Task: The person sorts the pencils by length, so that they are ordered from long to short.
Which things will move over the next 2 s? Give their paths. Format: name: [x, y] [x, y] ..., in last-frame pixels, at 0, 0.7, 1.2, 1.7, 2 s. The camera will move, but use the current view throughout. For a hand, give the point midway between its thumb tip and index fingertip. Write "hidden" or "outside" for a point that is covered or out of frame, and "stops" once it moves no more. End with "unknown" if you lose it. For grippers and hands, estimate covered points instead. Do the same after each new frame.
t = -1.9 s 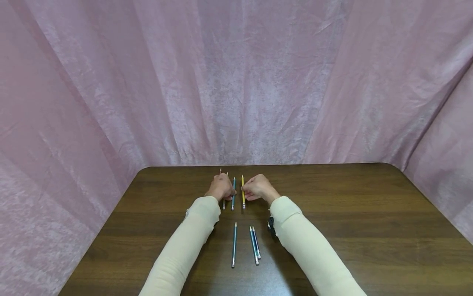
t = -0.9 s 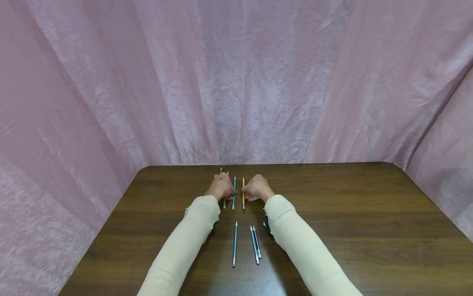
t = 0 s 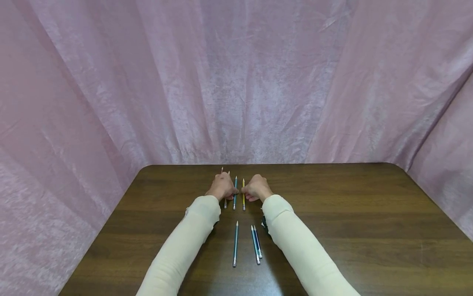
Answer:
left hand: [234, 192] [231, 189] [232, 192] [235, 201] [233, 208]
right hand: [242, 191] [242, 191] [248, 192] [252, 198] [254, 207]

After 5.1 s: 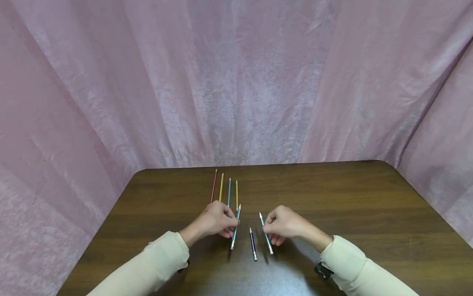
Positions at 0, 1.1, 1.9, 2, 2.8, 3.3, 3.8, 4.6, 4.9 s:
light blue pencil: [236, 227] [245, 211] [246, 202] [246, 202] [246, 197] stops
short teal pencil: [266, 234] [275, 230] [276, 230] [276, 230] [276, 231] stops
left hand: [235, 224] [244, 209] [244, 201] [244, 200] [245, 195] stops
right hand: [263, 232] [273, 228] stops

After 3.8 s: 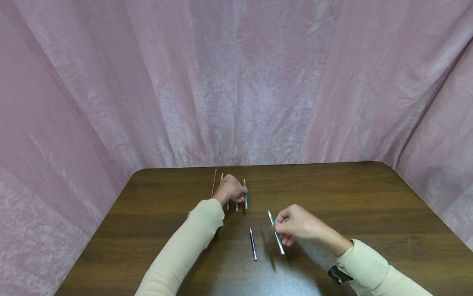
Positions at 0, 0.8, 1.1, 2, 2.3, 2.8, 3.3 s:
short teal pencil: [276, 233] [276, 234] [276, 234] [278, 229] [277, 223] [274, 212] [269, 199]
right hand: [272, 230] [273, 231] [273, 231] [274, 226] [273, 220] [271, 210] [267, 198]

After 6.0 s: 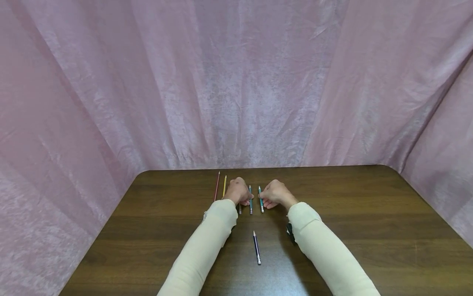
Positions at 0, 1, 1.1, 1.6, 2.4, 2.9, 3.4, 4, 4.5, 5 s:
dark purple pencil: [256, 247] [256, 247] [256, 247] [256, 247] [256, 247] [262, 244] [270, 235] [278, 223] [280, 211] [278, 205]
left hand: [249, 197] [248, 196] [247, 195] [239, 195] [216, 206] [210, 210] [210, 208] stops
right hand: [258, 198] [260, 199] [261, 200] [260, 226] [255, 248] [260, 244] [268, 236] [275, 223] [277, 211] [276, 205]

